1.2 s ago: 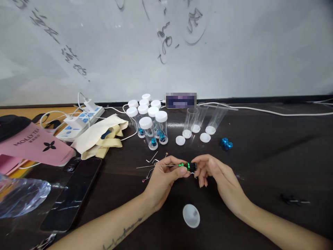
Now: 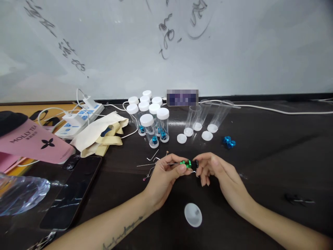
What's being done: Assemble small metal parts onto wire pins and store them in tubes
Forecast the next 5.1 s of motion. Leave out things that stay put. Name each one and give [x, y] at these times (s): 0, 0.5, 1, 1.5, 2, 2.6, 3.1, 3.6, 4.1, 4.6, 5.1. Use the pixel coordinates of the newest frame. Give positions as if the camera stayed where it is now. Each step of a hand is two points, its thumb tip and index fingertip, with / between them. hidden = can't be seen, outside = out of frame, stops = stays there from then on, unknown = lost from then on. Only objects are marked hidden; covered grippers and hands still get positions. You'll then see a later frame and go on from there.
right hand: [210, 156]/[195, 161] [210, 158]/[195, 158] [211, 157]/[195, 160] [211, 158]/[195, 160] [212, 158]/[196, 159] [210, 158]/[195, 161] [195, 168]/[194, 162] [196, 168]/[193, 163] [203, 162]/[193, 161] [206, 160]/[194, 160] [207, 159]/[194, 160]

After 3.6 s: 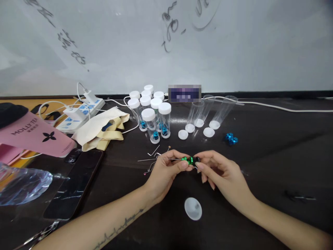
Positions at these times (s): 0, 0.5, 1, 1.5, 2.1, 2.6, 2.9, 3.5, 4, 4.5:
right hand: [197, 164]/[195, 159] [205, 157]/[195, 156] [208, 156]/[196, 156] [210, 155]/[196, 156] [211, 154]/[197, 156] [210, 155]/[196, 155] [209, 155]/[195, 156] [211, 154]/[197, 156] stops

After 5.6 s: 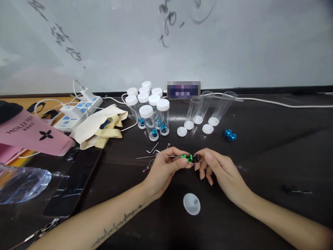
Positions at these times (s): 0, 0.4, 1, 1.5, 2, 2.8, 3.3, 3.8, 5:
right hand: [203, 154]/[195, 162] [195, 159]/[192, 159] [197, 159]/[193, 163] [195, 161]/[192, 154] [194, 161]/[192, 157] [194, 160]/[192, 160] [194, 161]/[192, 158] [196, 160]/[192, 158] [195, 160]/[194, 160]

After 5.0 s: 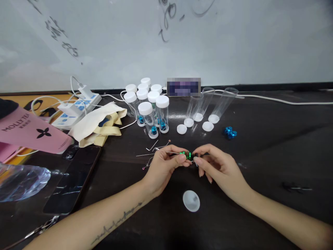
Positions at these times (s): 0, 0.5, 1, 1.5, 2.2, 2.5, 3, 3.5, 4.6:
right hand: [195, 158]/[194, 157] [195, 158]/[195, 164] [195, 159]/[196, 164] [195, 159]/[195, 162] [193, 161]/[194, 155] [194, 158]/[195, 159] [193, 162]/[194, 155] [196, 158]/[197, 167] [193, 160]/[192, 158]

